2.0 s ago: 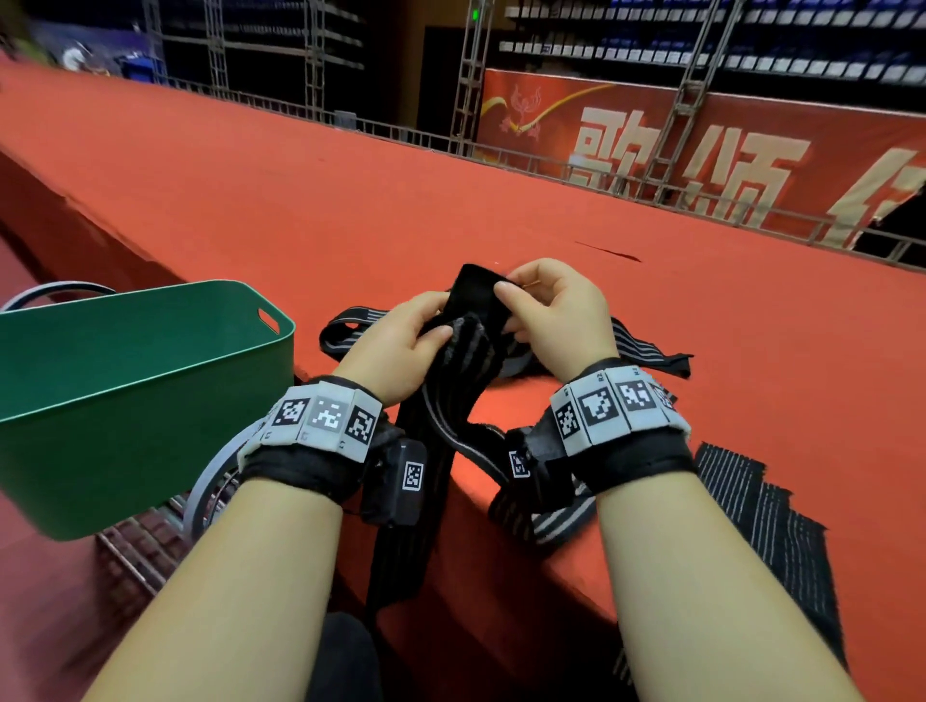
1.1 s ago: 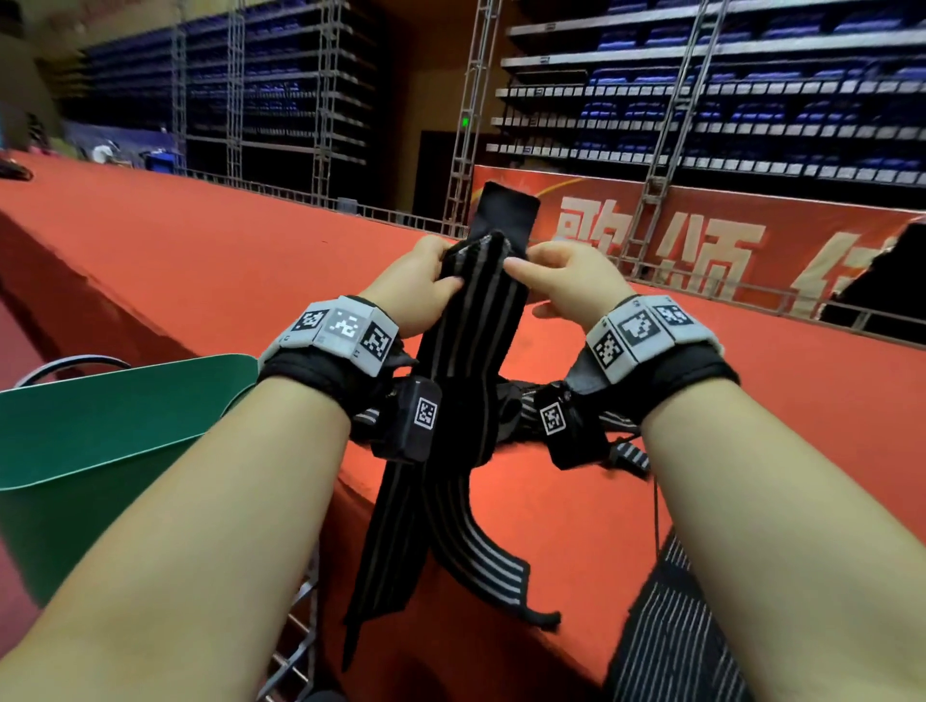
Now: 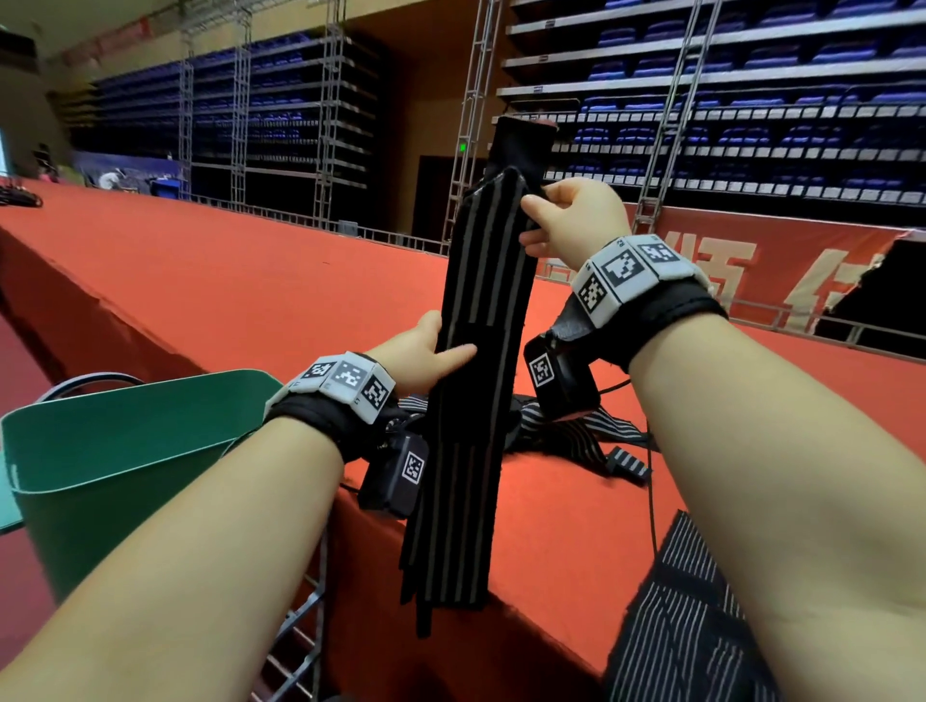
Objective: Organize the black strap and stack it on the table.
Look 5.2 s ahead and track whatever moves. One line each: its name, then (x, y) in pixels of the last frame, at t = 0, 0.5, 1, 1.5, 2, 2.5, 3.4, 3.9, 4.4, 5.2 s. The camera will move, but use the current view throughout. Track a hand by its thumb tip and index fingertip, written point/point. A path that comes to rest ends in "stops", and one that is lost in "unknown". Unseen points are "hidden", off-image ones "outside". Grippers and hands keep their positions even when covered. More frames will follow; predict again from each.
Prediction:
pair of black straps with wide grey stripes: (470, 384) (495, 412) (553, 495) (636, 544) (640, 567) (634, 583) stops
black strap with wide grey stripes: hidden hidden hidden (556, 424) (556, 424) (556, 424) (556, 424) (556, 424) (557, 402) (564, 478)
curled black strap with grey stripes: hidden hidden (453, 398) (453, 398) (453, 398) (453, 398) (453, 398) (453, 398) (460, 392) (468, 376)
left hand: (471, 345)/(453, 331) (476, 391)/(468, 399) (530, 468)/(524, 477) (610, 525)/(608, 532) (627, 545)/(619, 543) (623, 559)/(612, 550) (512, 461)/(503, 445) (496, 432)/(493, 427) (496, 434)/(496, 433) (489, 447)/(481, 446)
right hand: (523, 195)/(520, 200) (557, 230)/(551, 241) (627, 318)/(631, 311) (698, 426)/(698, 420) (709, 478)/(706, 469) (696, 524)/(699, 516) (603, 424)/(600, 417) (551, 424)/(565, 404) (571, 389)/(574, 388) (571, 454)/(579, 463)

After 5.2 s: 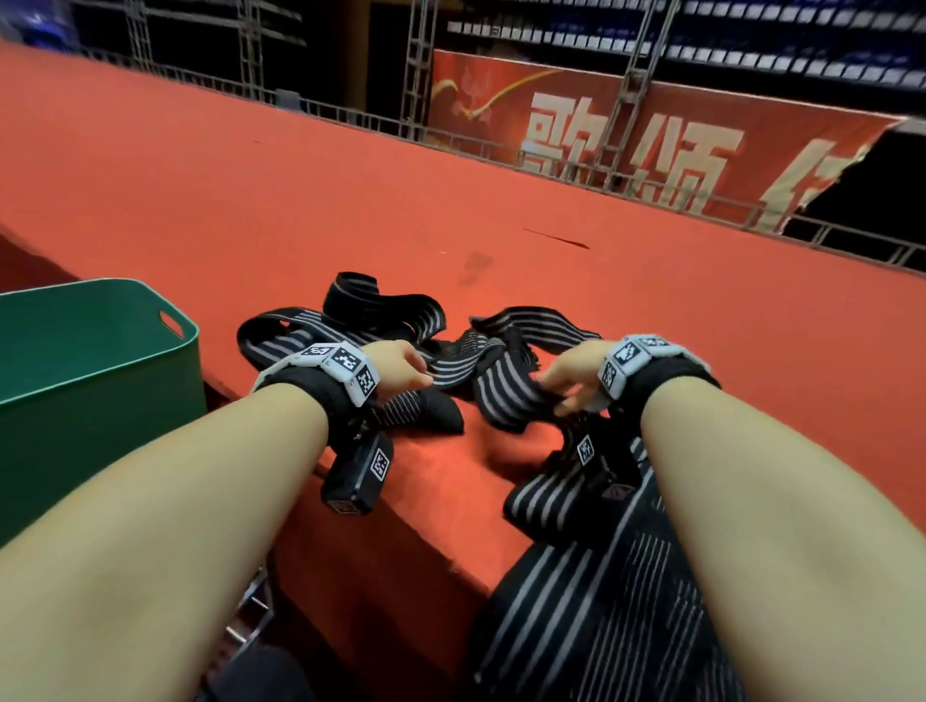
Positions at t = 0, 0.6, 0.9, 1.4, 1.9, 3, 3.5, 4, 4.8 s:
black strap with wide grey stripes: (524, 412) (492, 422) (495, 427) (539, 422) (513, 425) (520, 430) (499, 433) (441, 438) (364, 468)
black pinstriped strap: (469, 335) (469, 335) (469, 335) (465, 363) (486, 276) (449, 362) hidden hidden hidden
left hand: (433, 379)/(425, 376) (444, 406)/(441, 407) (443, 407)/(438, 395) (444, 394)/(436, 367) (445, 355)/(449, 304) (371, 341)/(396, 317) (383, 352)/(382, 339) (360, 308)/(375, 311) (397, 356)/(386, 362)
right hand: (534, 384)/(543, 394) (477, 376)/(497, 377) (478, 389)/(489, 379) (508, 284)/(508, 281) (489, 336)/(486, 335) (547, 335)/(538, 334) (467, 351)/(467, 343) (430, 333)/(431, 352) (424, 358)/(433, 357)

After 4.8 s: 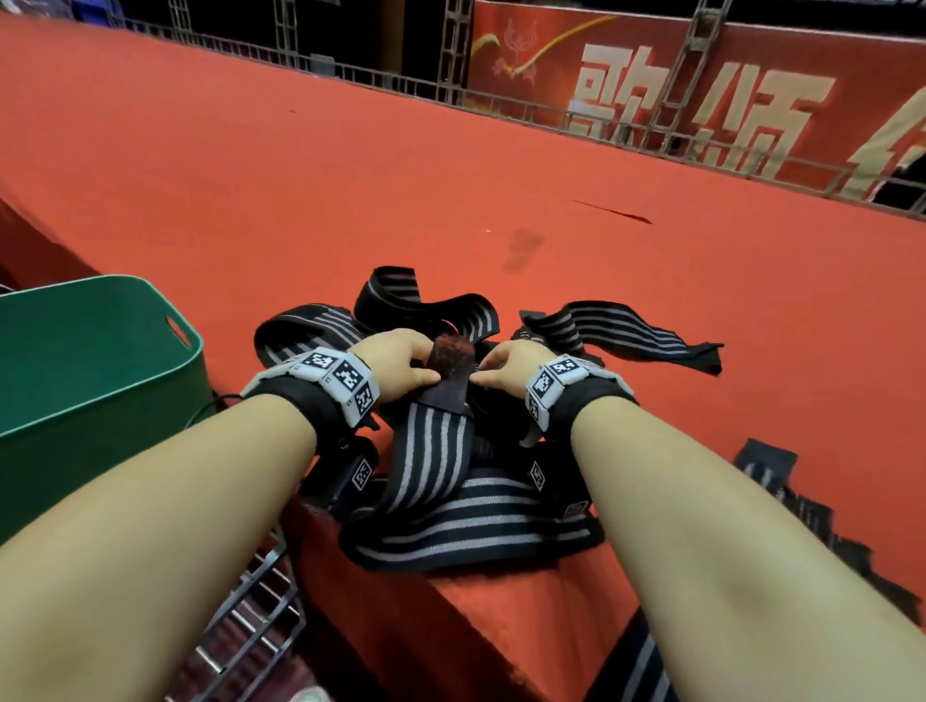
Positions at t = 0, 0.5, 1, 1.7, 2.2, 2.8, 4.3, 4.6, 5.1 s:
black strap with wide grey stripes: (398, 514) (385, 517) (351, 517) (360, 507) (378, 513) (348, 513) (454, 518) (455, 529) (450, 537)
black strap with wide grey stripes: hidden hidden (453, 345) (453, 345) (445, 291) (455, 151) (469, 595) (471, 610) (461, 620)
black pinstriped strap: hidden (484, 346) (507, 358) (543, 376) (595, 465) stops
left hand: (439, 374)/(424, 381) (414, 352)/(393, 362) (386, 339)/(376, 336) (372, 313)/(382, 296) (384, 308)/(392, 297) (281, 253)/(294, 242) (425, 347)/(447, 365) (423, 356)/(445, 374) (426, 372)/(447, 380)
right hand: (471, 375)/(481, 371) (516, 352)/(526, 366) unknown

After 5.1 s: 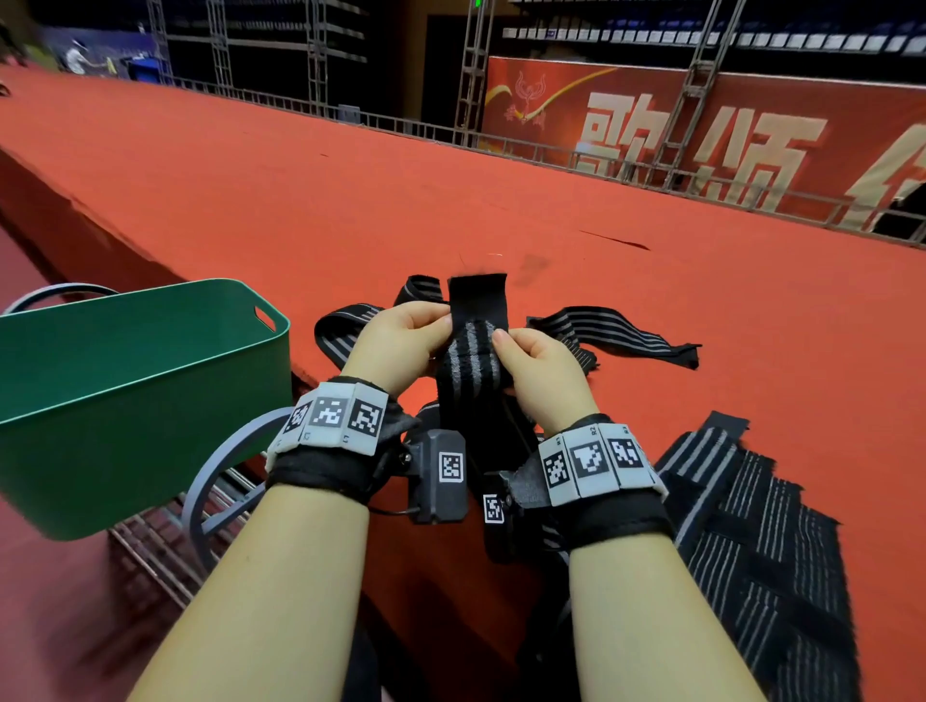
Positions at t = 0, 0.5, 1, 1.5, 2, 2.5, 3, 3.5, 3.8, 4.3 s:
black strap with wide grey stripes: (475, 420) (469, 426) (467, 438) (474, 453) (471, 410) (444, 241) (474, 316) (533, 378) (554, 384) (598, 484)
black strap with wide grey stripes: (485, 405) (471, 403) (472, 418) (487, 430) (490, 399) (462, 224) (506, 273) (557, 320) (572, 333) (614, 431)
left hand: (461, 316)/(474, 318) (458, 323)/(469, 318) (466, 333)/(476, 328) (457, 362)/(461, 345) (449, 258)/(437, 249) (426, 245)/(426, 241) (508, 314)/(474, 263) (519, 322)/(487, 294) (517, 322)/(497, 324) (551, 373)/(557, 366)
right hand: (491, 326)/(489, 357) (482, 338)/(478, 358) (504, 323)/(505, 329) (514, 313)/(510, 314) (503, 255)/(498, 263) (556, 11)/(557, 15) outside (676, 25)/(667, 24) (708, 36)/(694, 38) (743, 129)/(755, 133)

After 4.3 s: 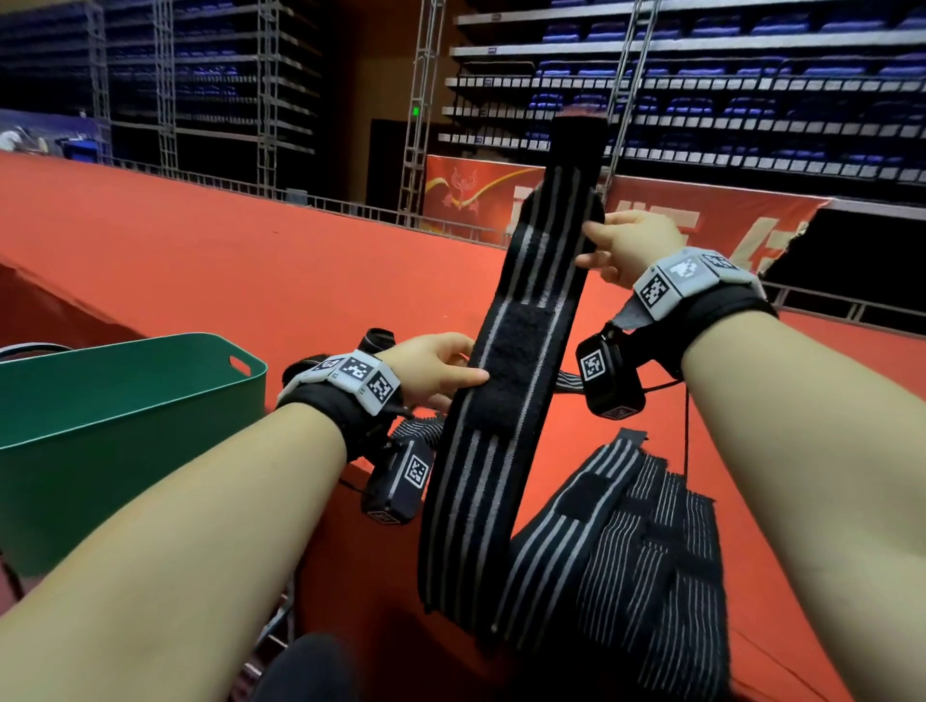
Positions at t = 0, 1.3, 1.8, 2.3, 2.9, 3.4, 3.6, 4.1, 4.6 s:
black strap with wide grey stripes: (501, 384) (556, 471) (516, 479) stops
black strap with wide grey stripes: (511, 369) (562, 463) (520, 469) stops
black pinstriped strap: (456, 421) (456, 421) (456, 421) (456, 421) (443, 417) (451, 373) (463, 383) (451, 416) (458, 430)
left hand: (485, 374)/(489, 370) (543, 476)/(537, 468) (510, 445)/(508, 448) (427, 421)/(425, 424) (421, 438)/(419, 430) (394, 424)/(392, 423) (409, 416)/(411, 413) (448, 386)/(451, 385) (435, 400)/(462, 400)
right hand: (582, 226)/(584, 228) (609, 439)/(606, 437) (585, 405)/(584, 409) (499, 411)/(503, 419) (469, 414)/(470, 411) (519, 341)/(512, 331) (533, 333)/(525, 325) (495, 378)/(489, 399) (474, 421)/(473, 429)

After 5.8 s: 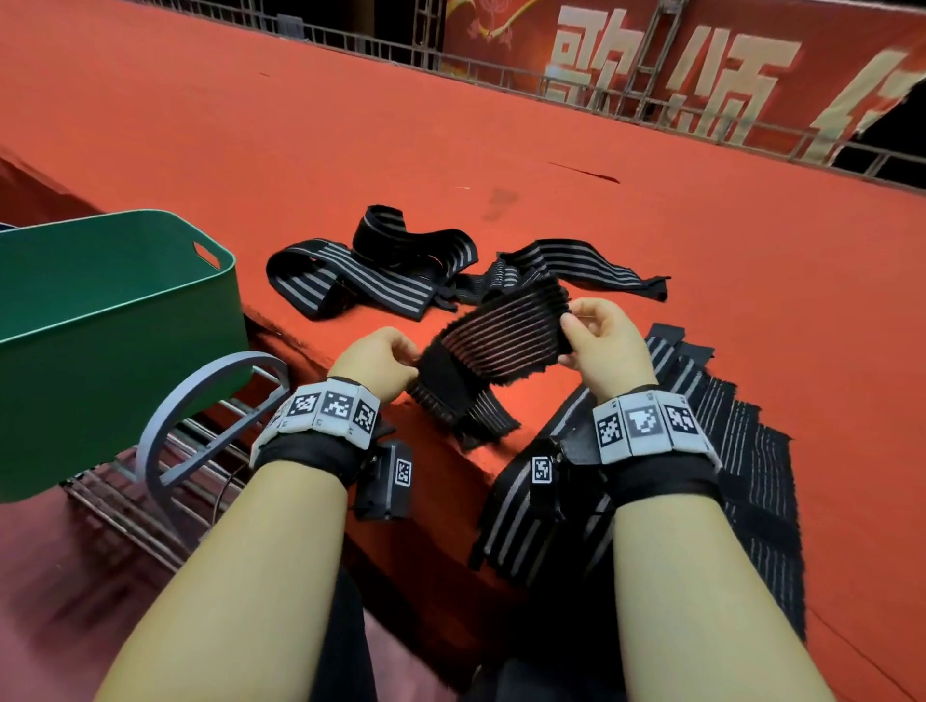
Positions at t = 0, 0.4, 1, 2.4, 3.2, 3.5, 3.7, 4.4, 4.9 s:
black pinstriped strap: (463, 362) (455, 371) (455, 369) (471, 375) (480, 388) (460, 396) (454, 393) (475, 388) (472, 382)
black pinstriped strap: (529, 294) (529, 294) (530, 311) (502, 378) (506, 383) (519, 338) (530, 349) (502, 384) (496, 383)
left hand: (412, 365)/(414, 349) (460, 329)/(460, 328) (450, 307)/(461, 304) (459, 316)/(474, 315) (477, 337)/(488, 339) (452, 335)/(457, 338) (451, 328)/(458, 331) (475, 316)/(482, 330) (461, 306)/(469, 326)
right hand: (564, 311)/(557, 308) (497, 324)/(492, 324) (533, 323)/(538, 323) (539, 326)/(537, 331) (539, 332)/(525, 333) (611, 321)/(598, 315) (615, 318)/(603, 315) (550, 323)/(534, 319) (543, 322)/(524, 323)

